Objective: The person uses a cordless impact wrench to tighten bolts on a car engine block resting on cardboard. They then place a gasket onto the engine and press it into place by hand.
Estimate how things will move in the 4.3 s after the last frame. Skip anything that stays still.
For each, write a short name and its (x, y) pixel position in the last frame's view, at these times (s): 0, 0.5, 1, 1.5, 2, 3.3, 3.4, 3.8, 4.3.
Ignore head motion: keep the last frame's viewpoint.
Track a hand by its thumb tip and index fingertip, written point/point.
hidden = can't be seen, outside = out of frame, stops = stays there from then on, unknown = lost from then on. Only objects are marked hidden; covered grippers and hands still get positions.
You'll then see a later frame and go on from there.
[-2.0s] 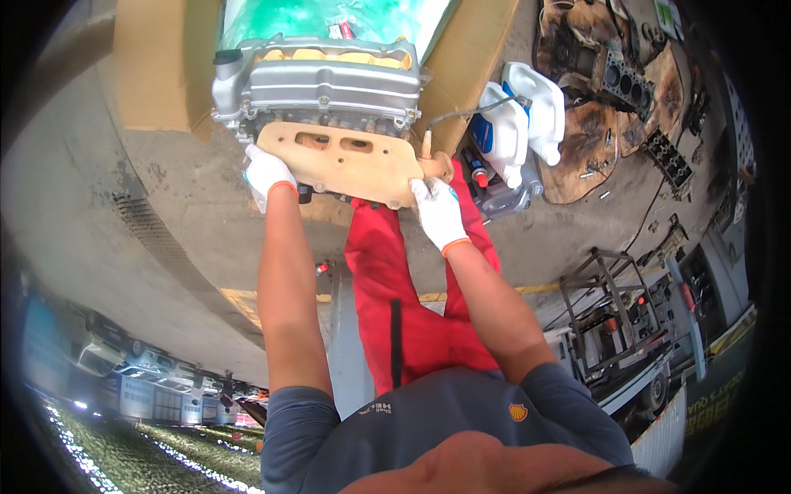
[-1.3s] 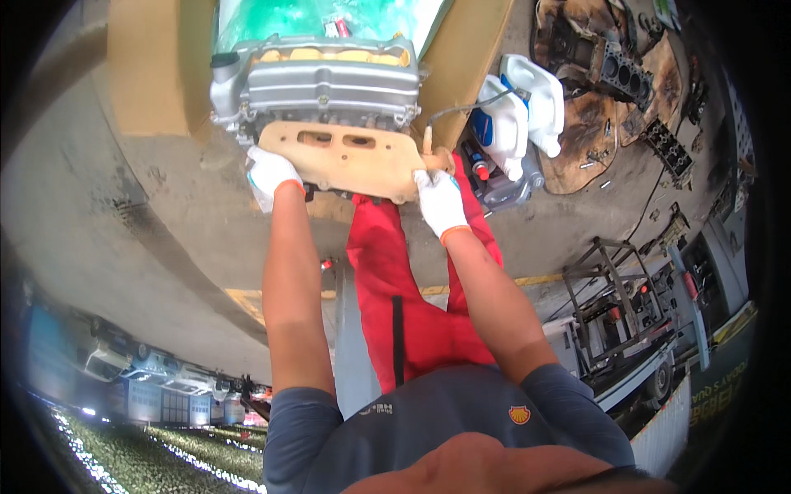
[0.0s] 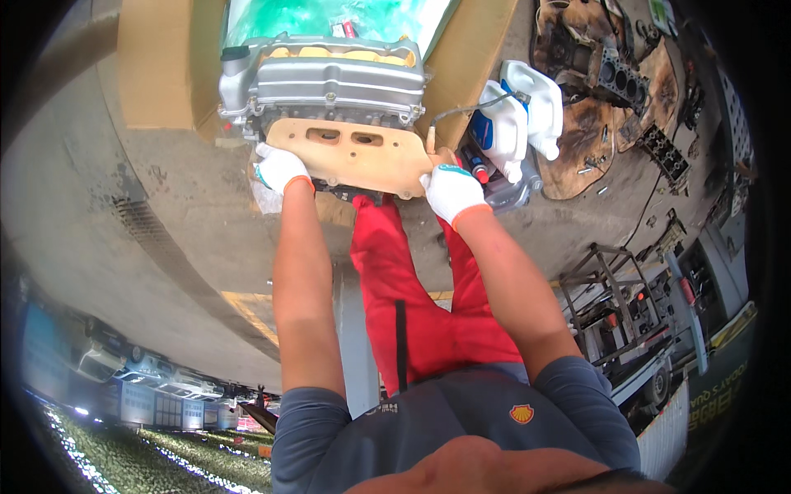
exhaust manifold with tan heat shield: (352, 157) (354, 152) (354, 151) (357, 149) (363, 145) (342, 150) stops
left hand: (256, 145)/(271, 159) (260, 144)/(268, 156) (262, 141)/(271, 150) (266, 137)/(275, 142) (275, 133)/(276, 138) (360, 228)/(372, 229) (363, 231)/(376, 230) (373, 237)/(383, 232) (376, 238)/(390, 234)
right hand: (424, 176)/(434, 175) (445, 158)/(430, 157) (369, 146)/(365, 142) (363, 150)/(356, 140) (363, 134)/(359, 125) (372, 142)/(369, 133) (369, 143)/(370, 133) (365, 137)/(376, 121) (359, 130)/(381, 118)

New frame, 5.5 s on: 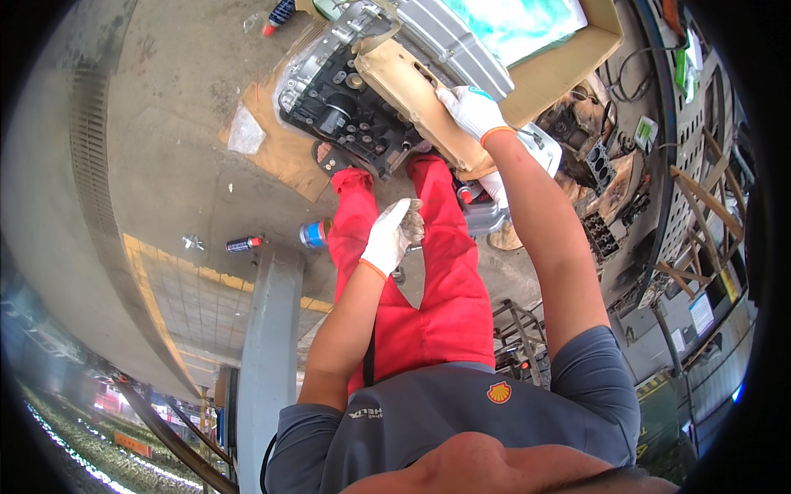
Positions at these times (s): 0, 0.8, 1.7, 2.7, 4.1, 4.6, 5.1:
left hand: (401, 201)/(416, 205) (393, 179)/(410, 184) (383, 128)/(391, 127) (372, 66)/(358, 83) (425, 147)/(438, 151) (434, 153)/(439, 170) (438, 159)/(433, 174)
right hand: (438, 93)/(450, 97) (440, 91)/(451, 101) (421, 71)/(422, 62) (401, 57)/(402, 52) (434, 168)/(441, 159) (488, 125)/(488, 122) (468, 121)/(464, 115)

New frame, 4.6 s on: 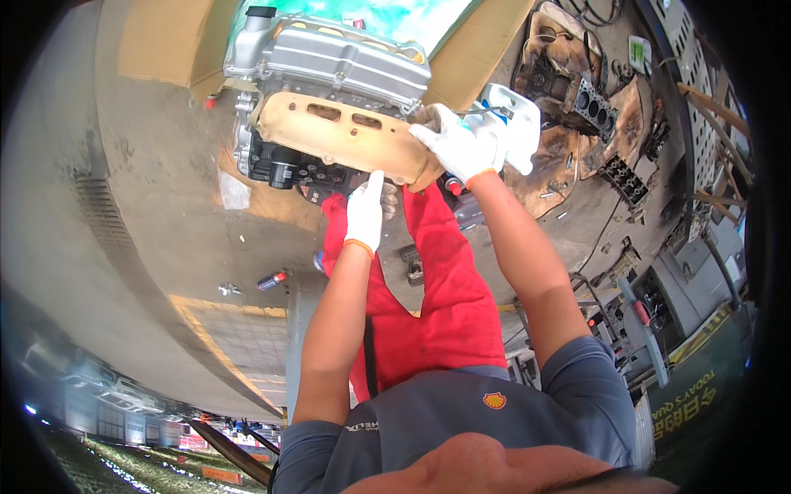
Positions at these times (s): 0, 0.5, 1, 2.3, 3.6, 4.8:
left hand: (378, 172)/(390, 187) (387, 175)/(390, 190) (391, 175)/(389, 187) (398, 172)/(398, 182) (419, 152)/(422, 161) (411, 164)/(415, 172)
right hand: (415, 128)/(421, 120) (399, 128)/(397, 121) (396, 130)/(395, 128) (396, 124)/(407, 119) (424, 93)/(435, 89) (412, 108)/(426, 104)

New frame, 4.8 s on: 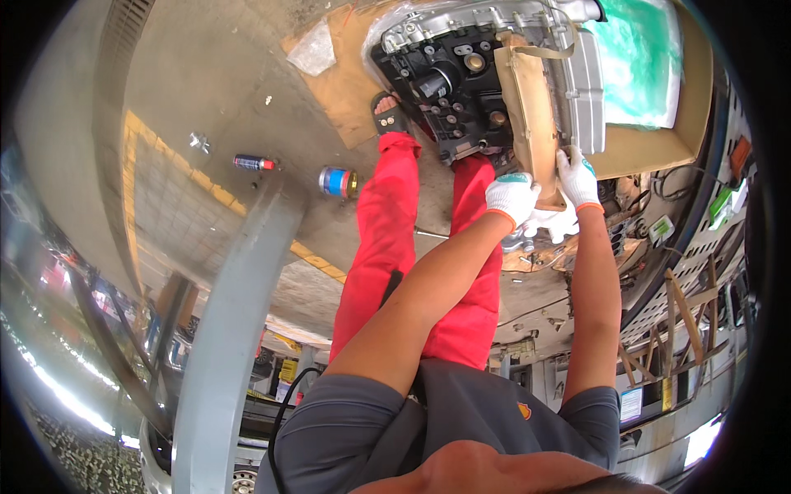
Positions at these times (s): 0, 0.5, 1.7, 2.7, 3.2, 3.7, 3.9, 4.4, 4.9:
left hand: (537, 186)/(526, 190) (471, 160)/(487, 184) (416, 69)/(424, 70) (508, 43)/(502, 50) (512, 49)/(509, 51) (504, 48)/(505, 49) (505, 42)/(504, 44) (506, 46)/(504, 48) (510, 48)/(509, 50)
right hand: (560, 150)/(563, 154) (519, 199)/(523, 190) (467, 113)/(470, 112) (502, 86)/(507, 85) (505, 80)/(509, 79) (507, 86)/(507, 87) (504, 82)/(505, 85) (503, 87)/(507, 83) (504, 82)/(508, 79)

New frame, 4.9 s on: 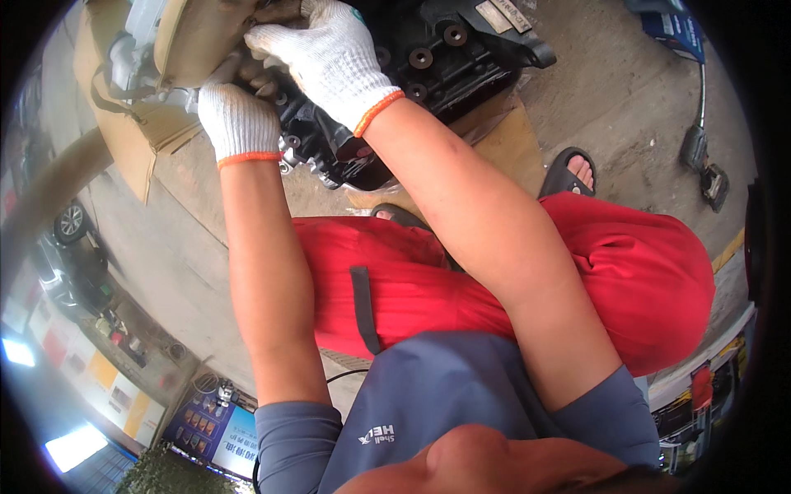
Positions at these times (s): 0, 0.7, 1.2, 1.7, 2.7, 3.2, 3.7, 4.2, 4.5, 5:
left hand: (233, 50)/(236, 47) (232, 51)/(235, 51) (241, 56)/(241, 58) (264, 48)/(265, 39) (282, 18)/(284, 16) (288, 17)/(294, 10) (291, 16)/(298, 7) (287, 15)/(295, 9) (287, 14)/(294, 8) (295, 10)/(302, 4)
right hand: (253, 34)/(260, 25) (258, 26)/(262, 25) (251, 31)/(265, 24) (283, 16)/(278, 24) outside outside outside/(307, 1) outside outside outside

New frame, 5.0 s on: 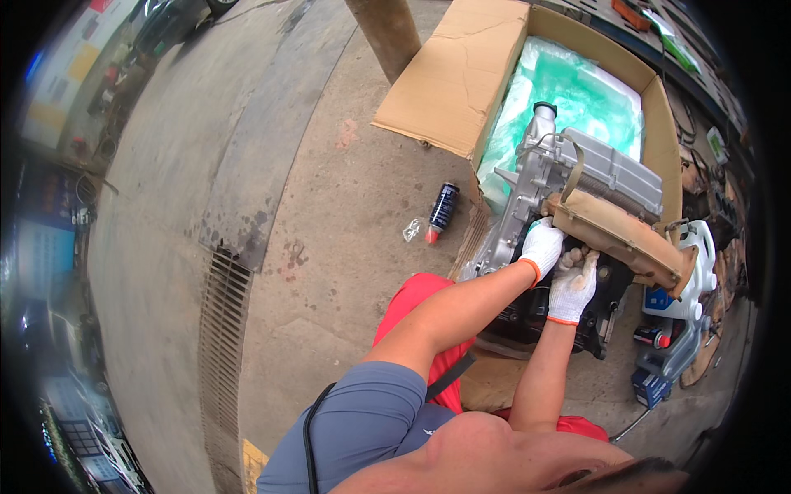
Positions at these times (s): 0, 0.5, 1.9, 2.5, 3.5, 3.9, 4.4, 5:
left hand: (562, 226)/(565, 227) (554, 226)/(556, 225) (553, 225)/(555, 222) (550, 220)/(553, 213) (581, 237)/(578, 244) (588, 240)/(588, 243) (597, 239)/(597, 245) (595, 239)/(597, 247)
right hand: (599, 253)/(587, 250) (588, 250)/(577, 248) (593, 248)/(580, 243) (594, 245)/(581, 245) (586, 264)/(584, 259) (615, 265)/(616, 268) (621, 260)/(625, 268) (620, 261)/(623, 266)

